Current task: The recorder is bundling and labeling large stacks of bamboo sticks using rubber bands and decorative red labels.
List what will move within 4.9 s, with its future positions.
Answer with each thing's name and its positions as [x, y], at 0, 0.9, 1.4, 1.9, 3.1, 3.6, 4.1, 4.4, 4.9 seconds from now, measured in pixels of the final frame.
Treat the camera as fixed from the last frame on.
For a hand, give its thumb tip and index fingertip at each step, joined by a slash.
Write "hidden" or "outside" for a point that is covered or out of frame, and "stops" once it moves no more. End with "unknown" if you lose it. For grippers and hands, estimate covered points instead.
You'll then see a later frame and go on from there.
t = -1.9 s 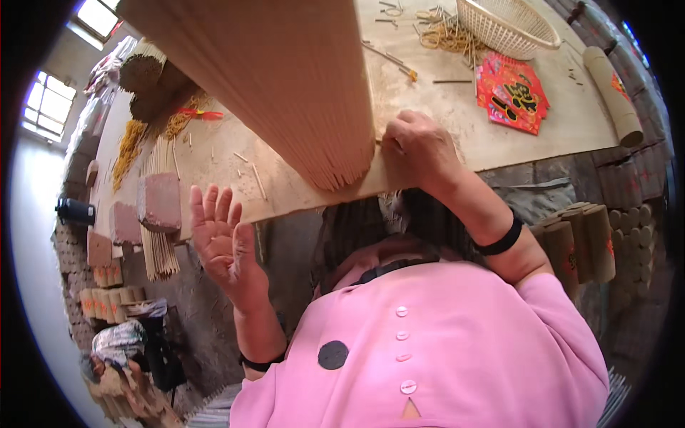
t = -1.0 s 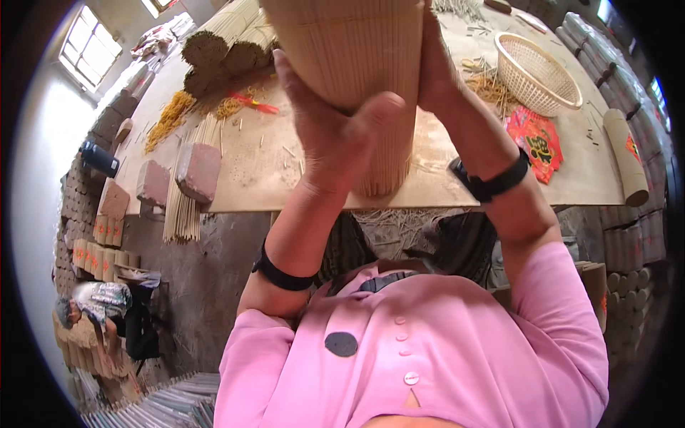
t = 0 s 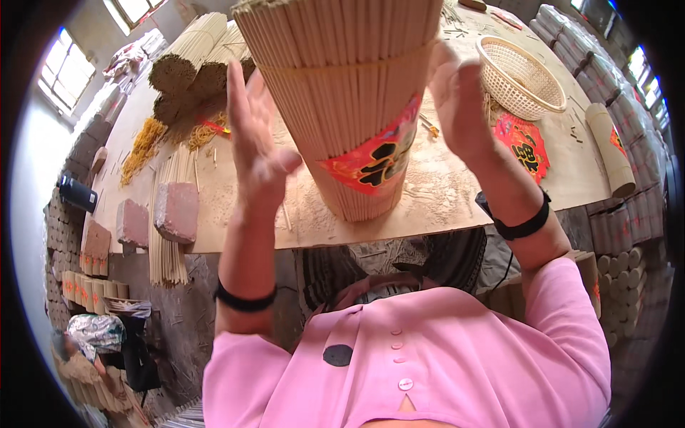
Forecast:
bamboo stick bundle with red label: [351, 107] [584, 110] [606, 142] stops
left hand: [329, 154]/[271, 58] [581, 40]/[581, 45] [614, 118]/[607, 126] [616, 182]/[603, 175] [227, 56]/[225, 63] unknown
right hand: [466, 58]/[393, 30] [603, 196]/[592, 184] [555, 286]/[549, 280] [574, 263]/[564, 252] [439, 67]/[437, 66] unknown

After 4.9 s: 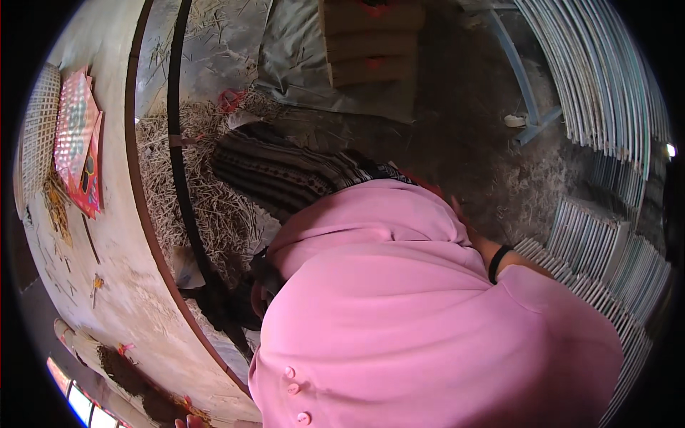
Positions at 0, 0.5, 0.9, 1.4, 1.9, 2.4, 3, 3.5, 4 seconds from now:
unlabeled bamboo stick bundle with yellow band: [110, 363] [110, 363] [110, 363] [109, 360] [110, 351] [106, 309] [115, 391] outside [181, 391]
red ribbon with yellow marks: [125, 349] [125, 349] [125, 349] [125, 349] [125, 349] [125, 349] [125, 349] [157, 396] outside
left hand: [182, 427]/[158, 420] [202, 424]/[181, 411] outside [131, 414]/[140, 410] [122, 401]/[135, 395] [116, 386]/[130, 370] unknown
right hand: [444, 229]/[440, 214] [485, 269]/[491, 257] [420, 421]/[404, 378] [94, 394]/[83, 361] [107, 377]/[111, 368] [84, 354]/[96, 333] unknown

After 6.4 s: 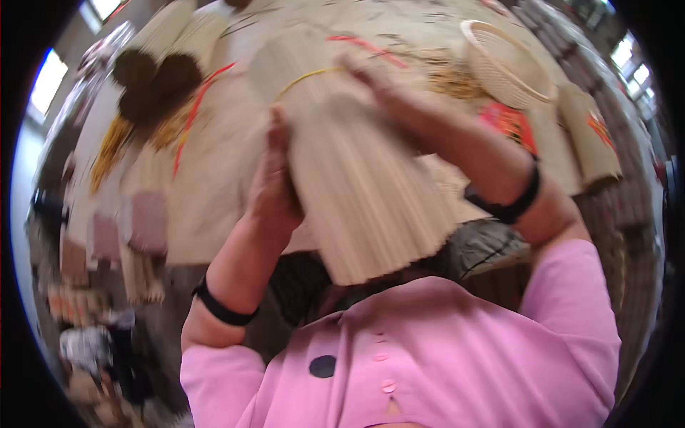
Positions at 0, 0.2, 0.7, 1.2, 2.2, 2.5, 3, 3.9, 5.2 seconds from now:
unlabeled bamboo stick bundle with yellow band: [348, 160] [324, 195] [288, 157] [331, 94] [312, 111] [358, 126] [357, 127] [381, 156] [340, 136]
left hand: [279, 124]/[304, 117] [241, 166]/[270, 159] [143, 158]/[210, 83] [407, 285]/[162, 20] [251, 234]/[215, 60] [313, 304]/[220, 56] [282, 334]/[202, 54] [303, 209]/[254, 112] [367, 317]/[106, 124]
right hand: [343, 71]/[338, 104] [318, 112]/[331, 130] [273, 46]/[250, 56] [578, 120]/outside [403, 167]/[418, 37] [459, 295]/[442, 52] [441, 245]/[414, 64] [472, 214]/[381, 106] [507, 84]/[387, 34]

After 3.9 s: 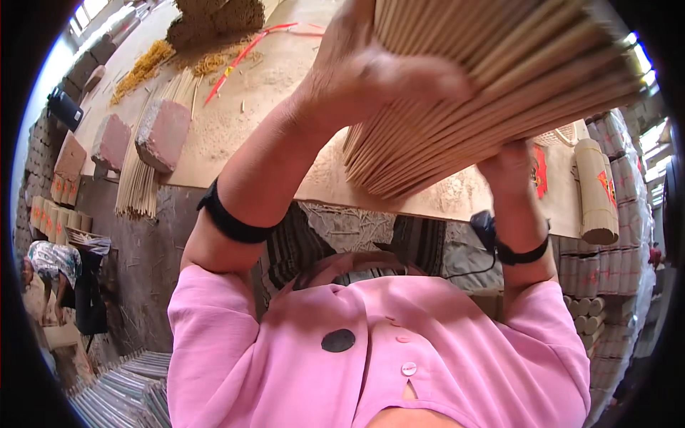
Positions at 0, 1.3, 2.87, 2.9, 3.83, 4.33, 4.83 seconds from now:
unlabeled bamboo stick bundle with yellow band: [471, 91] [446, 63] [431, 55] stops
left hand: [416, 86]/[403, 10] [487, 144]/outside unknown
right hand: [540, 136]/[485, 56] [572, 68]/[505, 15] [480, 177]/[493, 151] [480, 178]/[495, 152] [487, 177]/[499, 152] [475, 167]/[483, 146] [466, 163]/[474, 146]

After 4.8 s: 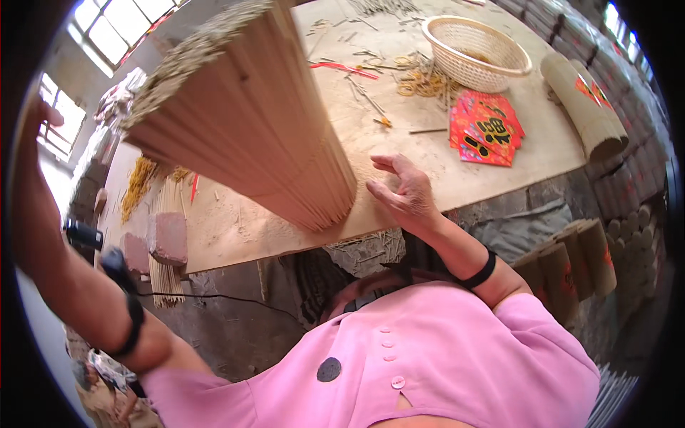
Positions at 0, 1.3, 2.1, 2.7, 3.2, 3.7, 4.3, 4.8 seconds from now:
unlabeled bamboo stick bundle with yellow band: [257, 123] [257, 123] [257, 123] [257, 123] [257, 123] [257, 123] [301, 123] [192, 216]
red ribbon with yellow marks: [337, 67] [239, 133] [345, 106] [323, 196] [310, 182] [309, 202] [348, 117] [372, 69]
left hand: [38, 137]/[57, 126] [210, 173]/[201, 139] [164, 229]/[167, 221] [300, 253]/[269, 242] [262, 238]/[266, 226] [233, 227]/[228, 225] [277, 241]/[211, 169] [137, 253]/[127, 171]
right hand: [371, 184]/[377, 160] [288, 105]/[284, 105] [429, 147]/[427, 144] [290, 307]/[295, 303] [307, 286]/[295, 276] [309, 186]/[316, 172] [378, 29]/[381, 24] [217, 55]/[234, 94]

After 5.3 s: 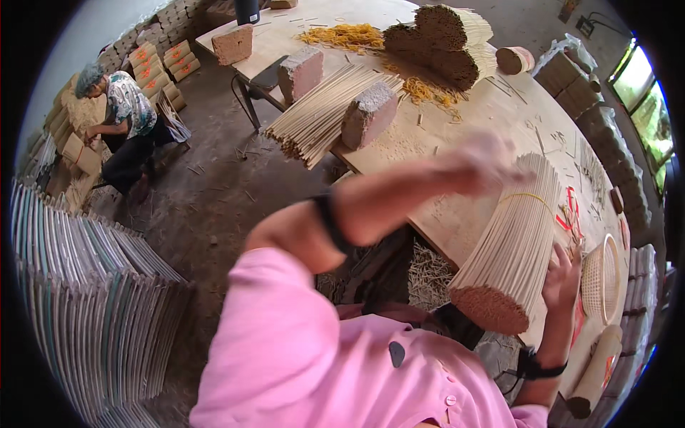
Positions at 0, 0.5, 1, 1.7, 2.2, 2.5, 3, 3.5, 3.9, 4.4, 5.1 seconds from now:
unlabeled bamboo stick bundle with yellow band: [512, 241] [531, 234] stops
handful of loose bamboo sticks: hidden [330, 102] [352, 77] [372, 33] [618, 316] [629, 288] [633, 309] [615, 319] [610, 307] [589, 290] [552, 227]
left hand: [524, 178]/[508, 156] [342, 110]/[324, 102] [347, 90]/[348, 90] [376, 51]/[367, 50] [595, 345]/[593, 333] [614, 288]/[616, 260] [606, 321]/[610, 301] [594, 301]/[605, 287] [577, 225]/[577, 222] [568, 187]/[563, 182] [559, 184]/[554, 177]
right hand: [576, 248]/[551, 242] [557, 274]/[561, 265] [561, 275]/[567, 265] [566, 284]/[571, 276] [652, 310]/[645, 266] unknown

